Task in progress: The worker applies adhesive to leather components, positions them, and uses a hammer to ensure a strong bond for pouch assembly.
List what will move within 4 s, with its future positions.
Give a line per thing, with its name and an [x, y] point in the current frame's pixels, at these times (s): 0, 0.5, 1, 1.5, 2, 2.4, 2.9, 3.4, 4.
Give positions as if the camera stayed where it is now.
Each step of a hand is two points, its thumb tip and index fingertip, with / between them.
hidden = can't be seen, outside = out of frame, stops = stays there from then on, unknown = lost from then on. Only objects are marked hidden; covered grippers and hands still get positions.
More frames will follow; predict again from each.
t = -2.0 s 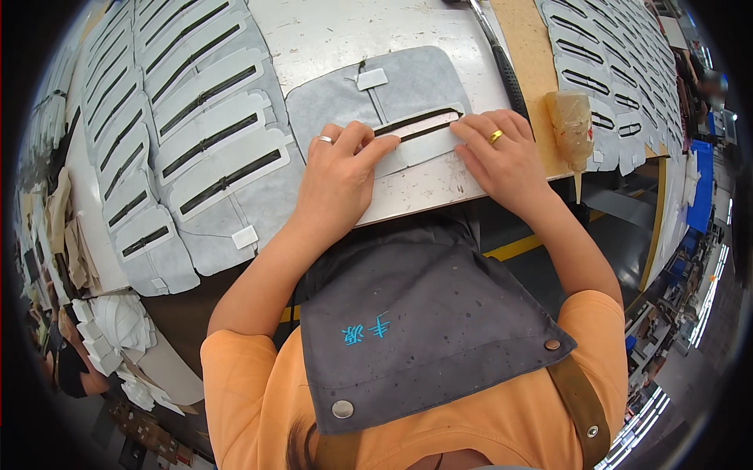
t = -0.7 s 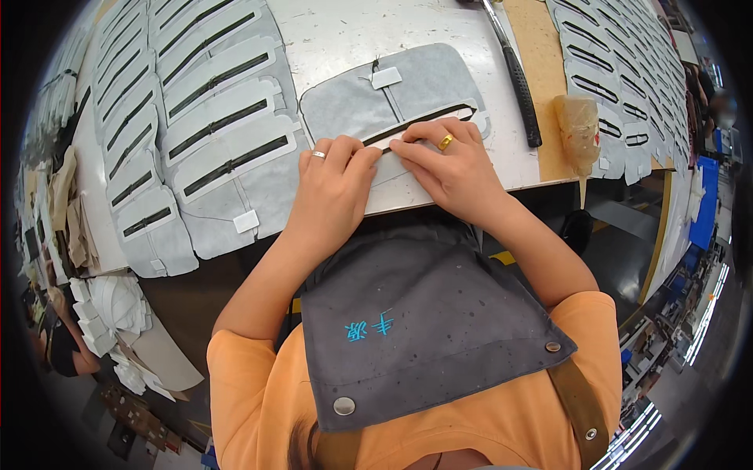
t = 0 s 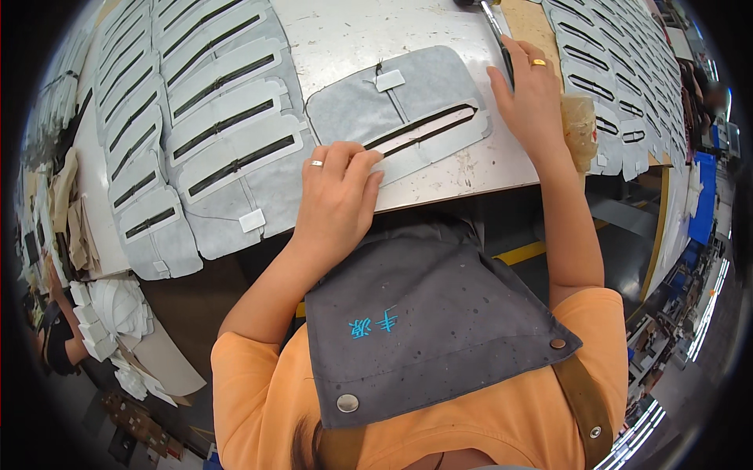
mallet with black and yellow head: [502, 49] [522, 102] [480, 166] [479, 164] [455, 160] [456, 158] [543, 162] [461, 161] [529, 73]
left hand: [373, 179]/[377, 159] [387, 166]/[402, 146] [393, 169]/[400, 148] [385, 178]/[418, 152] [397, 179]/[417, 151] [397, 181]/[419, 157] [393, 177]/[405, 164] [390, 165]/[394, 159] [382, 174]/[409, 155]
right hand: [503, 67]/[502, 41] [521, 144]/[518, 101] [486, 201]/[484, 160] [490, 198]/[485, 157] [489, 198]/[462, 154] [492, 198]/[462, 154] [516, 198]/[530, 151] [491, 207]/[470, 163] [535, 115]/[548, 78]

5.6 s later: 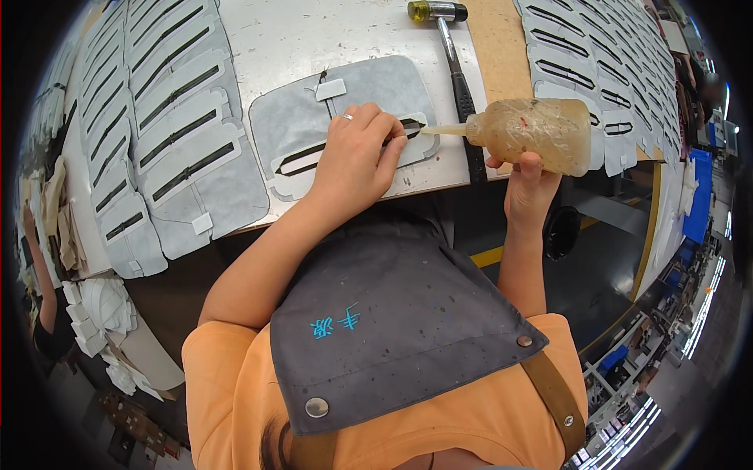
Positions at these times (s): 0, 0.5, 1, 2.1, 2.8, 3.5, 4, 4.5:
grey leather pouch panel with slot: [344, 123] [343, 123] [344, 124] [317, 96] [333, 160] [333, 163] [334, 160] [341, 157]
translucent glue squeeze bottle: [532, 135] [528, 133] [529, 111] [588, 120] [521, 123] [514, 125] [509, 115] [593, 103]
left hand: [398, 141]/[395, 139] [398, 141]/[396, 138] [400, 143]/[396, 141] [303, 102]/[293, 88] [376, 152]/[373, 140] [375, 150]/[370, 143] [376, 150]/[372, 142] [378, 143]/[373, 140]
right hand: [528, 158]/[530, 113] [526, 158]/[529, 112] [508, 135]/[523, 94] [625, 150]/[579, 91] [511, 144]/[511, 108] [522, 151]/[507, 112] [483, 135]/[502, 102] [610, 114]/[603, 92]

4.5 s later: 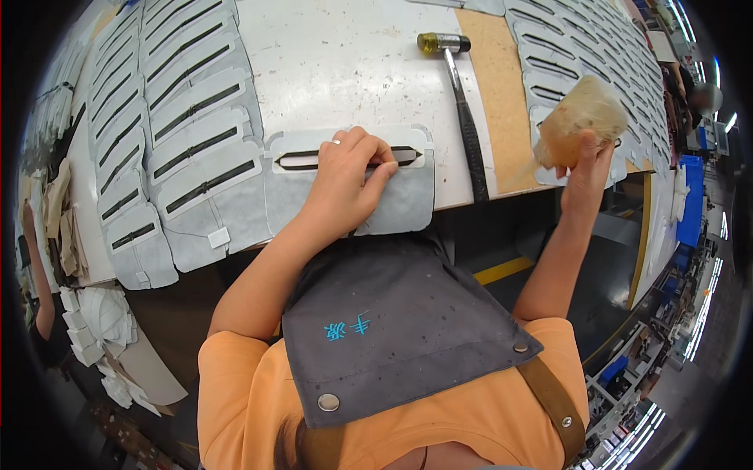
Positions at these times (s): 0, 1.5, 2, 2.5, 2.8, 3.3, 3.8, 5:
grey leather pouch panel with slot: [349, 181] [453, 16] stops
grey leather pouch panel with slot: hidden outside [369, 186] [364, 187] [364, 187] [359, 187] [357, 187] [364, 173]
translucent glue squeeze bottle: [580, 125] hidden [532, 128] stops
left hand: [387, 168]/[383, 165] [378, 135]/[382, 122] [394, 182]/[402, 160] [388, 177]/[406, 154] [389, 177]/[405, 155] [388, 178]/[409, 152] [387, 161]/[406, 133] [294, 167]/[296, 147]
right hand: [595, 134]/[589, 114] outside [426, 132]/[424, 103] [426, 140]/[421, 122] [420, 146]/[410, 124] [434, 178]/[430, 163] [434, 181]/[430, 163] [328, 198]/[315, 185]

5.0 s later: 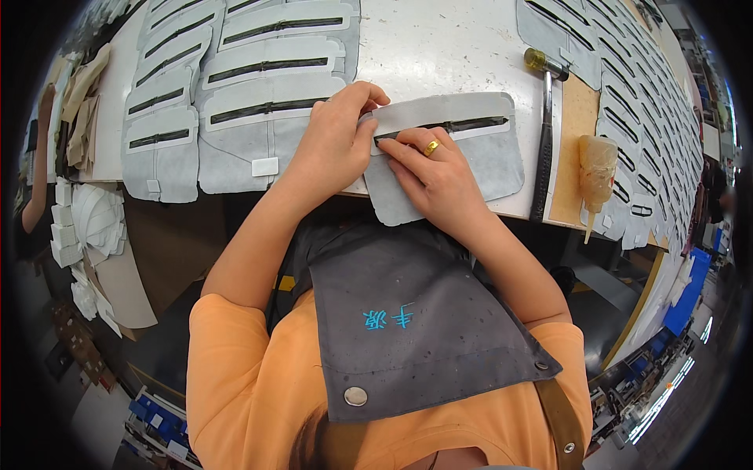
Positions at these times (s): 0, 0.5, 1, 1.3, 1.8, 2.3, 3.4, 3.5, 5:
grey leather pouch panel with slot: [441, 153] [441, 155] [441, 151] [436, 139] [440, 138] [431, 132] stops
left hand: [370, 120]/[380, 101] [370, 122]/[381, 103] [374, 114]/[382, 96] [438, 145]/[447, 130] [441, 151]/[465, 122] [461, 122]/[481, 112] [405, 123]/[423, 109] [405, 123]/[422, 109] [386, 129]/[402, 114]
right hand: [396, 164]/[388, 145] [404, 171]/[380, 144] [419, 159]/[382, 139] [453, 94]/[450, 72] [473, 76]/[481, 55] [500, 135]/[500, 117] [449, 131]/[446, 110] [448, 131]/[444, 111] [432, 139]/[424, 117]

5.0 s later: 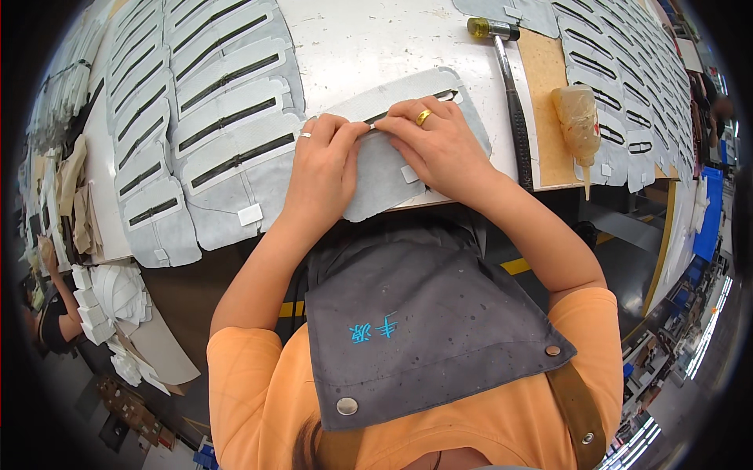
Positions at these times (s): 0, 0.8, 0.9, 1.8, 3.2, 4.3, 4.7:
grey leather pouch panel with slot: [398, 141] [390, 141] [405, 142] [423, 138] [380, 111] [384, 110] [390, 113]
mallet with black and yellow head: [511, 89] [511, 89] [511, 89] [498, 111] [498, 47] stops
left hand: [352, 145]/[363, 127] [319, 179]/[333, 158] [331, 181]/[346, 161] [393, 182]/[415, 149] [406, 137]/[411, 118] [390, 142]/[408, 133] [373, 144]/[385, 130]
right hand: [399, 141]/[384, 123] [427, 131]/[404, 116] [467, 109]/[455, 85] [494, 173]/[491, 122] [460, 128]/[459, 112] [446, 139]/[435, 124] [417, 144]/[418, 126]

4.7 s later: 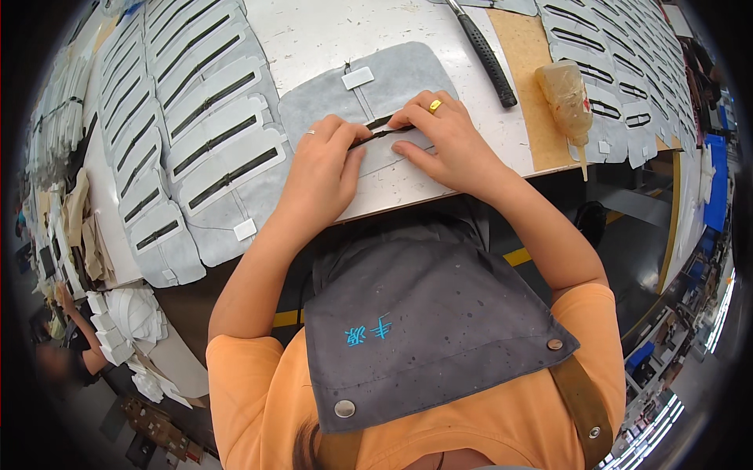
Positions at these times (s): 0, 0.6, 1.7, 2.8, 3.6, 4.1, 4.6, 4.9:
mallet with black and yellow head: [473, 33] [473, 33] [473, 33] [491, 125] [481, 75] [490, 93] stops
left hand: [358, 147]/[368, 132] [356, 159]/[374, 141] [345, 183]/[353, 162] [377, 191]/[391, 165] [356, 196]/[376, 173] [313, 154]/[326, 146] [418, 137]/[418, 124] [419, 137]/[418, 133]
right hand: [402, 142]/[401, 124] [398, 150]/[389, 143] [400, 157]/[386, 141] [517, 197]/[512, 151] [494, 132]/[492, 90] [549, 91]/[559, 83] [594, 122]/[567, 85] [546, 128]/[547, 96]

